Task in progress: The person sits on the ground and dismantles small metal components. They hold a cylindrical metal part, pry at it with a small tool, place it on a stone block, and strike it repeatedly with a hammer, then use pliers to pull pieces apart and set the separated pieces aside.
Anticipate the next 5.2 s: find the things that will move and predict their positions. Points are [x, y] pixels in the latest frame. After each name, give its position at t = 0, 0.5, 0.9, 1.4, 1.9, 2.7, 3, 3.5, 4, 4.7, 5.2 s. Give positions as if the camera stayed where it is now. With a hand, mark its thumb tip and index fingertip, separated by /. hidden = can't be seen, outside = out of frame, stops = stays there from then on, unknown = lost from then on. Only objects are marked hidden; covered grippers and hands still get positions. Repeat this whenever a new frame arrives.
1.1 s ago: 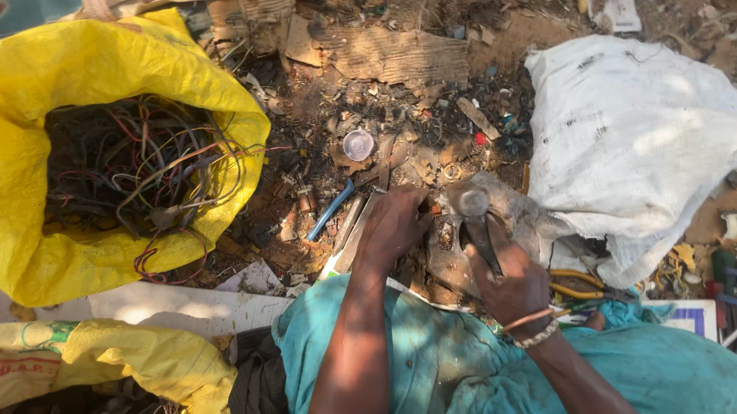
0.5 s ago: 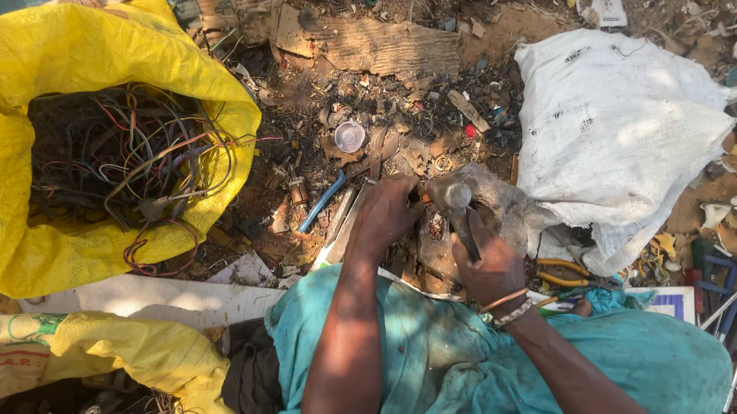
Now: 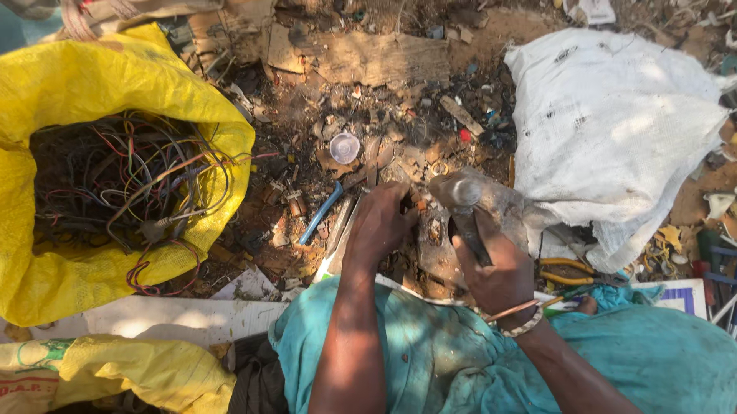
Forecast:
metal hammer with dark handle: [471, 232] [496, 326] [493, 323] [503, 328] stops
small copper-colored metal component: [420, 205] [443, 229] [440, 207] [471, 234] [474, 238] [474, 246] [477, 244] [475, 245] [478, 246] [471, 246] [467, 243]
left hand: [417, 210]/[408, 201] [434, 238]/[432, 225] [438, 216]/[436, 202] [463, 249]/[463, 229] [466, 245]/[468, 220] [465, 244]/[467, 233] [466, 244]/[464, 236] [463, 246]/[461, 239] [467, 253]/[466, 236] [467, 258]/[469, 237] [464, 256]/[462, 234]
right hand: [459, 246]/[475, 214] [488, 324]/[479, 307] [484, 322]/[485, 298] [476, 242]/[478, 225] [488, 239]/[474, 240] [490, 249]/[470, 261] [491, 255]/[474, 256] [477, 259]/[488, 251] [487, 254]/[492, 247] [477, 256]/[486, 245] [471, 255]/[477, 241]

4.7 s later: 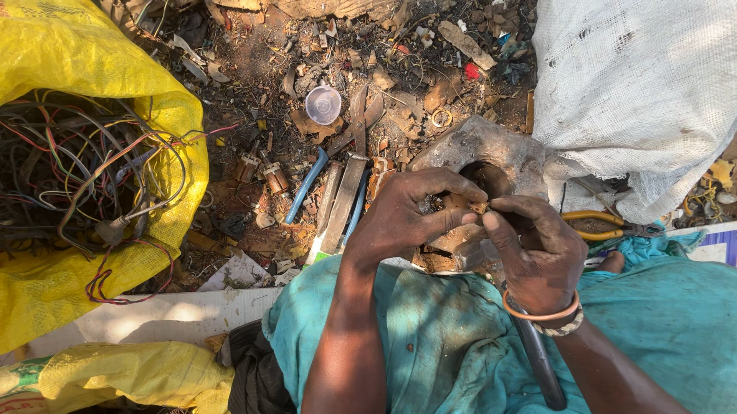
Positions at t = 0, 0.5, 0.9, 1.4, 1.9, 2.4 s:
metal hammer with dark handle: [519, 313] [519, 313] [519, 313] [519, 313] [514, 304] [525, 282]
small copper-colored metal component: [480, 208] [475, 204] [471, 208] [436, 194] [437, 190] [439, 189]
left hand: [475, 224]/[477, 197] [472, 220]/[470, 193] [469, 217]/[468, 194] [418, 207]/[424, 199] [421, 214]/[427, 204] [397, 156]/[389, 139]
right hand: [488, 217]/[497, 203] [481, 215]/[487, 199] [477, 215]/[487, 199] [491, 242]/[503, 219] [494, 290]/[487, 290] [510, 285]/[532, 248]

